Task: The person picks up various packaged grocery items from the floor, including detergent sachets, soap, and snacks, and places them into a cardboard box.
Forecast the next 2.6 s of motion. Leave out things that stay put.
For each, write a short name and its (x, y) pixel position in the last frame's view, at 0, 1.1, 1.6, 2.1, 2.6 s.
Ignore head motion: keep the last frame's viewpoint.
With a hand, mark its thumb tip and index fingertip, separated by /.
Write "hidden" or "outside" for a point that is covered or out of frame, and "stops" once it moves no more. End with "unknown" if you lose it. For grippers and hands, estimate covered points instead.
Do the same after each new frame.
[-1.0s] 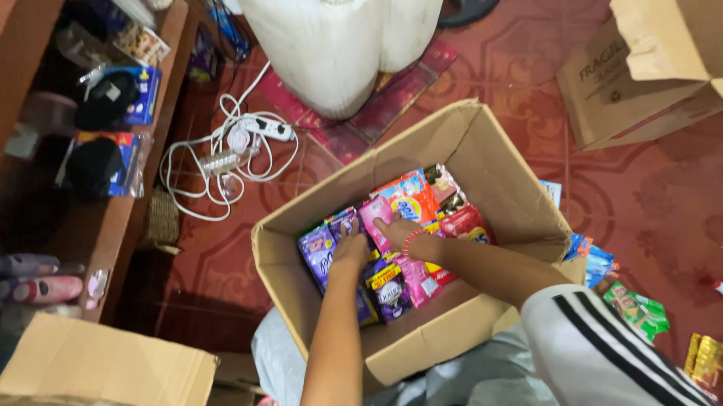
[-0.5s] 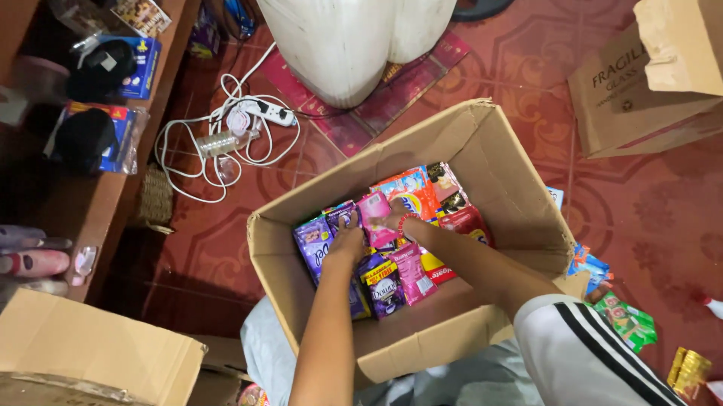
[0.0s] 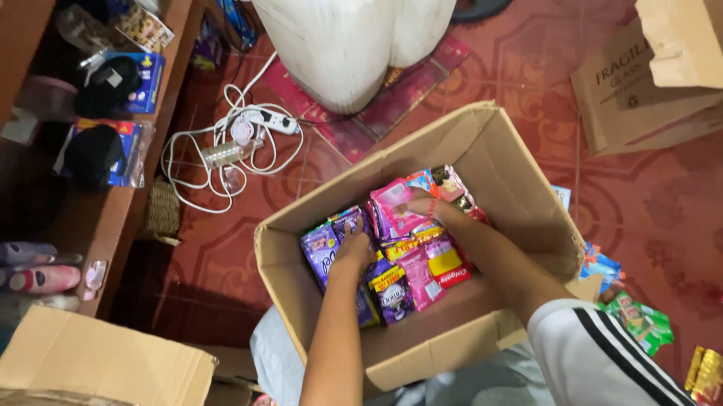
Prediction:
pink sachet bundle: (396, 209) (380, 218) (381, 222) (486, 245) hidden
pink Surf sachet strip: hidden hidden (569, 380) (569, 380) (518, 364)
left hand: (367, 254)/(366, 236) (361, 252)/(364, 237) (373, 242)/(372, 233) (584, 306)/(593, 287) (667, 382)/(660, 377)
right hand: (391, 211)/(397, 197) (385, 238)/(367, 212) (403, 245)/(379, 217) (581, 314)/(585, 287) outside

